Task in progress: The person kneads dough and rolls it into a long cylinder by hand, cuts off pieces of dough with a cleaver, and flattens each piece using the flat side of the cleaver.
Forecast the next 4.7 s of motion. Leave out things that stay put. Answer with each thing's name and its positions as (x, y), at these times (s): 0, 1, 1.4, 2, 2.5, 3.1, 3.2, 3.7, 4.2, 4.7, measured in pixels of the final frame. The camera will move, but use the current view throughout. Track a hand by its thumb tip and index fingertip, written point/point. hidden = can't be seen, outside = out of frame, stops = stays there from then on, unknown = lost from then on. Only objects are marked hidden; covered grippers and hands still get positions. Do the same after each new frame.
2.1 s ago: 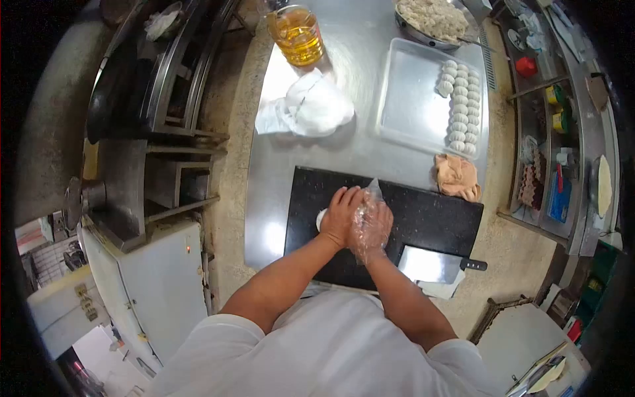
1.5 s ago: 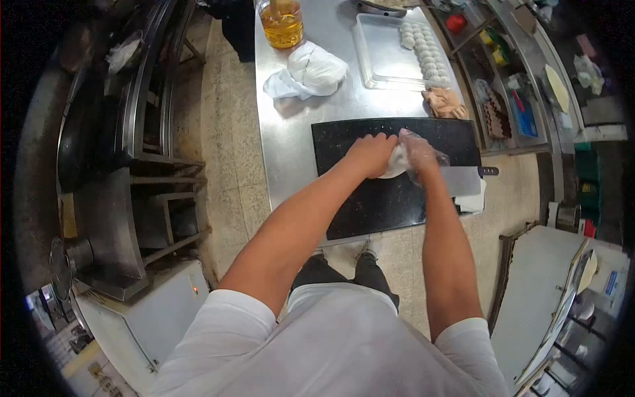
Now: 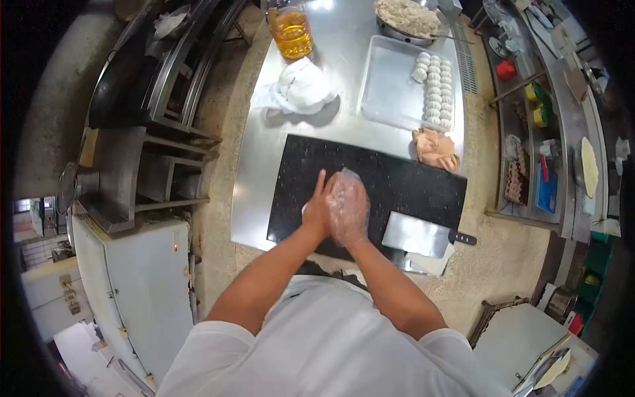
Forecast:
white dough piece: (314, 211) (322, 192) (324, 188) (327, 182) (322, 210) (319, 178) (324, 182) (324, 215) (333, 193) (332, 201)
left hand: (342, 210)/(345, 186) (318, 190)/(324, 172) (331, 187)/(332, 171) (359, 139)/(349, 141) (355, 205)/(360, 180) (358, 166)/(364, 147) (361, 160)/(367, 139) (323, 210)/(334, 201) (315, 186)/(331, 156) (335, 193)/(337, 171)
right hand: (332, 196)/(344, 180) (330, 157)/(336, 157) (307, 188)/(318, 178) (329, 154)/(339, 146) (347, 202)/(361, 186) (336, 158)/(354, 145) (338, 147)/(358, 135) (335, 174)/(336, 179) (317, 152)/(329, 148) (326, 158)/(324, 168)

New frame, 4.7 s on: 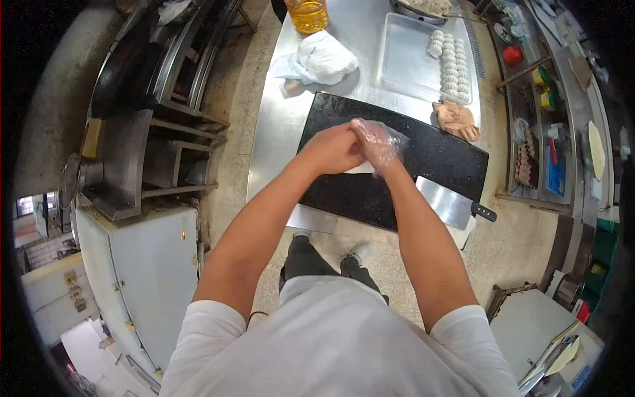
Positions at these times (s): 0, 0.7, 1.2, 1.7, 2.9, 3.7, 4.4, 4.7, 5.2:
white dough piece: (359, 167) (349, 108) (333, 129) (330, 170) (343, 163) (347, 162) (331, 110) stops
white plastic bag bundle: (320, 61) (320, 61) (320, 61) (320, 61) (320, 61) (320, 61) (320, 61) (320, 61) (322, 41)
left hand: (362, 158)/(363, 136) (385, 131)/(386, 108) (376, 140)/(373, 123) (365, 158)/(359, 135) (350, 169)/(364, 132) (366, 167)/(365, 151) (370, 89)/(365, 96) (362, 39)/(359, 27) (327, 43)/(318, 23)
right hand: (353, 122)/(349, 134) (379, 108)/(389, 98) (373, 111)/(378, 118) (361, 132)/(365, 130) (356, 137)/(361, 137) (360, 149)/(369, 139) (378, 94)/(372, 99) (366, 71)/(377, 59) (335, 55)/(322, 64)

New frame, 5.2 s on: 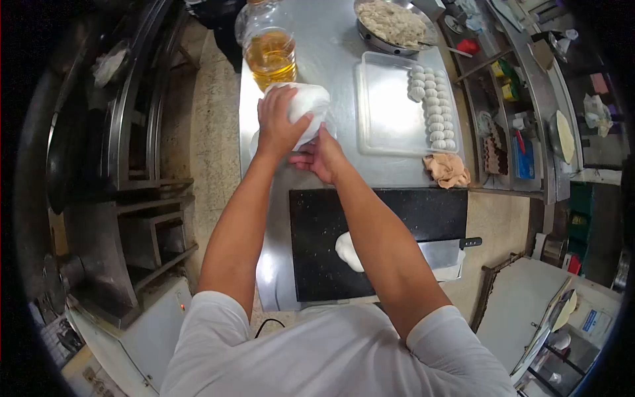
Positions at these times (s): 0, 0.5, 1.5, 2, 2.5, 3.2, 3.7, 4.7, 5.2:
white dough piece: (349, 250) (374, 291) (388, 297) (361, 291) (380, 311) (396, 300) (382, 259) (358, 298) (379, 276)
black-handled cleaver: (443, 253) (443, 253) (443, 253) (443, 253) (443, 253) (472, 262) (450, 251) (453, 257) (453, 257)
white plastic bag bundle: (301, 111) (306, 125) stops
left hand: (310, 116)/(295, 90) (381, 220)/(378, 201) (372, 244)/(374, 229) (274, 254)/(272, 256) (394, 298)/(398, 276) (387, 295)/(374, 272) (392, 196)/(376, 169) (363, 293)/(363, 267) (364, 211)/(354, 187)
right hand: (316, 124)/(300, 133) (344, 236)/(349, 209) (353, 242)/(359, 227) (345, 219)/(354, 218) (422, 283)/(429, 269) (453, 289)/(460, 285) (441, 281)/(451, 278) (348, 302)/(362, 271) (354, 220)/(353, 194)

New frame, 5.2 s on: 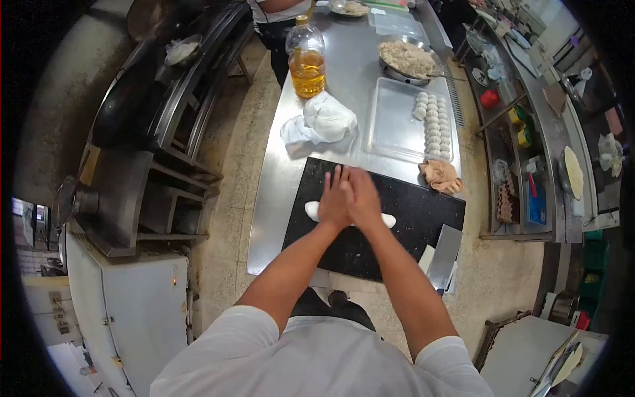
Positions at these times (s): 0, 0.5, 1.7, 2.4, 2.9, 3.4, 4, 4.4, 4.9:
white dough piece: (350, 215) (349, 227) (352, 224) (347, 269) (342, 241) (334, 230) (349, 233) (355, 261) (355, 230)
left hand: (357, 192)/(352, 170) (347, 216)/(353, 191) (351, 190)/(340, 167) (336, 270)/(334, 251) (340, 236)/(343, 210) (323, 199)/(321, 176) (358, 226)/(357, 196) (353, 277)/(341, 250) (338, 221)/(332, 198)
right hand: (344, 185)/(347, 169) (333, 212)/(348, 193) (340, 207)/(355, 185) (343, 282)/(342, 266) (323, 229)/(332, 208) (326, 205)/(345, 187) (339, 217)/(347, 190) (358, 277)/(361, 253) (322, 232)/(323, 202)

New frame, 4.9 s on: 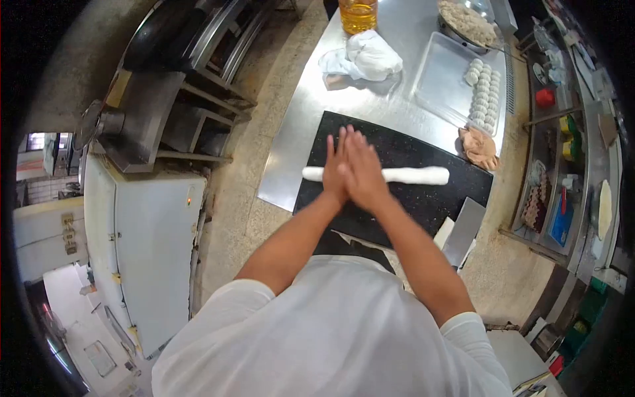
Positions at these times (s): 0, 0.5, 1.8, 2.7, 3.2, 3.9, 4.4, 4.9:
white dough piece: (377, 175) (370, 169) (323, 166) (330, 155) (313, 159) (301, 154) (301, 156) (313, 148)
left hand: (362, 163)/(361, 136) (350, 149)/(343, 120) (355, 215)/(369, 192) (389, 165)/(386, 136) (334, 201)/(348, 181) (303, 156)/(312, 146) (337, 221)/(348, 218) (247, 121)/(251, 112)
right hand: (342, 168)/(349, 137) (361, 138)/(380, 120) (330, 201)/(350, 176) (389, 169)/(405, 149) (357, 201)/(384, 184) (346, 167)/(368, 150) (338, 212)/(358, 195) (372, 149)/(397, 134)

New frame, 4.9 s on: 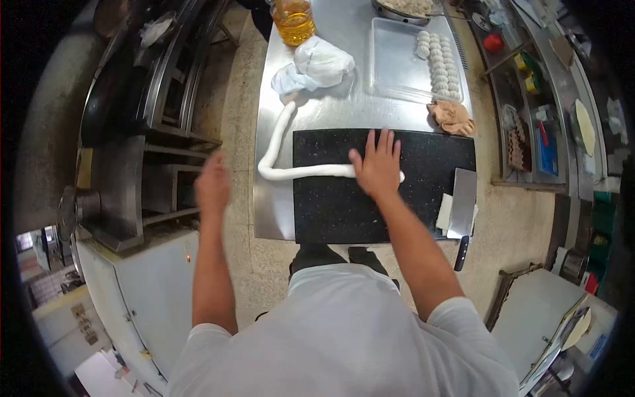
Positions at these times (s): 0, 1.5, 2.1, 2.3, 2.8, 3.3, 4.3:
white dough piece: (294, 173) (287, 169) (292, 182) (305, 186) (307, 178) stops
black-handled cleaver: (462, 206) (462, 206) (462, 206) (462, 206) (454, 202) (429, 274) (398, 340)
left hand: (221, 167)/(222, 156) (351, 172)/(350, 142) (386, 162)/(374, 136) (385, 204)/(373, 175) (397, 161)/(389, 136) (461, 238)/(460, 243) (393, 350)/(392, 346)
right hand: (351, 155)/(370, 131) (374, 170)/(400, 153) (387, 154)/(399, 134) (418, 195)/(429, 174) (454, 245)/(457, 246) (401, 315)/(405, 317) (364, 370)/(366, 371)

